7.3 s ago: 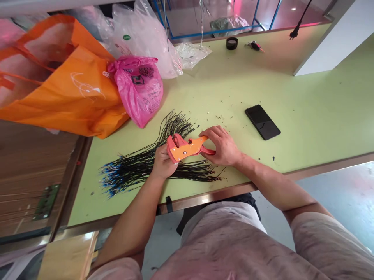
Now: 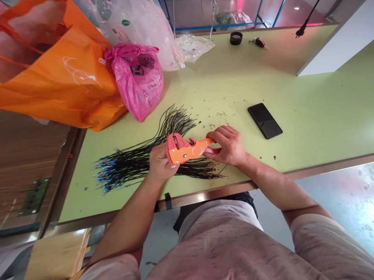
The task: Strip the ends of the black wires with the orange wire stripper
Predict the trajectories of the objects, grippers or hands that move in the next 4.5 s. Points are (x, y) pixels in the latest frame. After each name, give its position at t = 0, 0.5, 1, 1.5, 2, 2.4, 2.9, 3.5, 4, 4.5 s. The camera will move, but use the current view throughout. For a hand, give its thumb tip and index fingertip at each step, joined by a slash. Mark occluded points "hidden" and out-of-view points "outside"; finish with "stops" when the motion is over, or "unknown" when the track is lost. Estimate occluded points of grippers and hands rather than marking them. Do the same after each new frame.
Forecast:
orange wire stripper: (188, 149) (207, 121) (201, 132) (200, 135) (196, 140) (197, 136) (203, 130) (210, 117) (213, 118) (216, 110)
single black wire: hidden hidden hidden hidden hidden hidden (186, 150) (178, 143) (173, 140) (174, 141)
right hand: (198, 149)/(206, 140) (204, 137)/(211, 128) (202, 157)/(200, 148) (202, 163)/(196, 153) (200, 167)/(195, 158) (200, 164)/(196, 156) (202, 158)/(198, 151) (205, 141)/(205, 134) (215, 121)/(209, 128) (211, 131)/(208, 123)

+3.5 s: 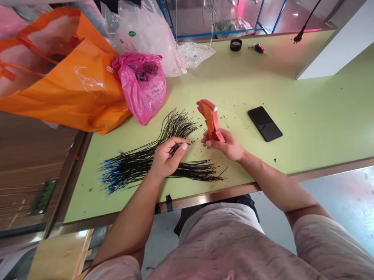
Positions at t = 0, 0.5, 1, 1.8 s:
orange wire stripper: (210, 121) (213, 121) (215, 114) (194, 138)
right hand: (205, 144)/(205, 137) (215, 125)/(209, 131) (211, 134)/(208, 126) (207, 149)/(199, 132)

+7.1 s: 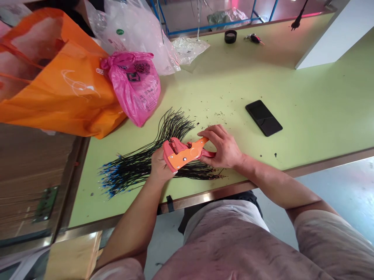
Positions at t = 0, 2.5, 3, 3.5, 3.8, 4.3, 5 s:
orange wire stripper: (185, 154) (195, 150) (196, 148) (208, 128) (209, 126) (205, 131) (201, 139)
single black wire: hidden hidden hidden (171, 142) (175, 144) (180, 145) (175, 143)
right hand: (195, 157)/(196, 137) (201, 150)/(201, 137) (201, 149)/(202, 137) (206, 141)/(207, 131) (205, 141)/(206, 135) (201, 155)/(200, 144) (200, 159)/(199, 150)

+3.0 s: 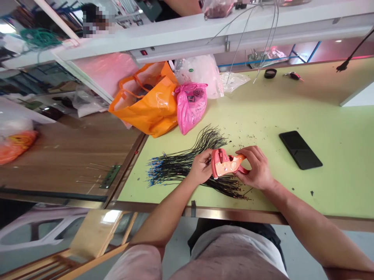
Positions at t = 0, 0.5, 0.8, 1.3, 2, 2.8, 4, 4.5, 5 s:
orange wire stripper: (228, 164) (241, 148) (243, 146) (239, 151) (235, 156) (240, 150) (243, 149) (225, 156) (222, 166)
single black wire: hidden (209, 154) (212, 156) (215, 158) (211, 155) (220, 157) (213, 158) (207, 157) (209, 155)
left hand: (223, 163)/(218, 160) (217, 153)/(216, 154) (219, 153)/(218, 155) (223, 156)/(221, 159) (222, 154)/(217, 156) (223, 157)/(228, 157) (223, 157)/(221, 159) (222, 158)/(216, 159) (219, 155)/(214, 153)
right hand: (232, 166)/(235, 155) (237, 159)/(240, 151) (237, 160)/(238, 154) (234, 171)/(232, 161) (232, 175)/(230, 166) (233, 168)/(232, 165) (235, 168)/(232, 159) (232, 165)/(233, 154) (232, 170)/(230, 157)

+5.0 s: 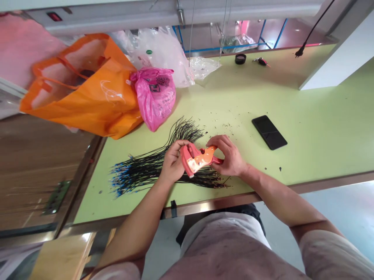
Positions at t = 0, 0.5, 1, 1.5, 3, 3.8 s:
orange wire stripper: (199, 159) (196, 196) (198, 160) (194, 158) (193, 164) (218, 130)
left hand: (193, 148)/(189, 147) (194, 146)/(192, 146) (195, 152)/(192, 150) (195, 160)/(192, 153) (192, 159)/(193, 156) (195, 152)/(197, 154)
right hand: (210, 161)/(206, 149) (203, 184)/(194, 175) (209, 159)/(207, 145) (208, 157)/(205, 143) (205, 158)/(207, 154) (213, 148)/(215, 141)

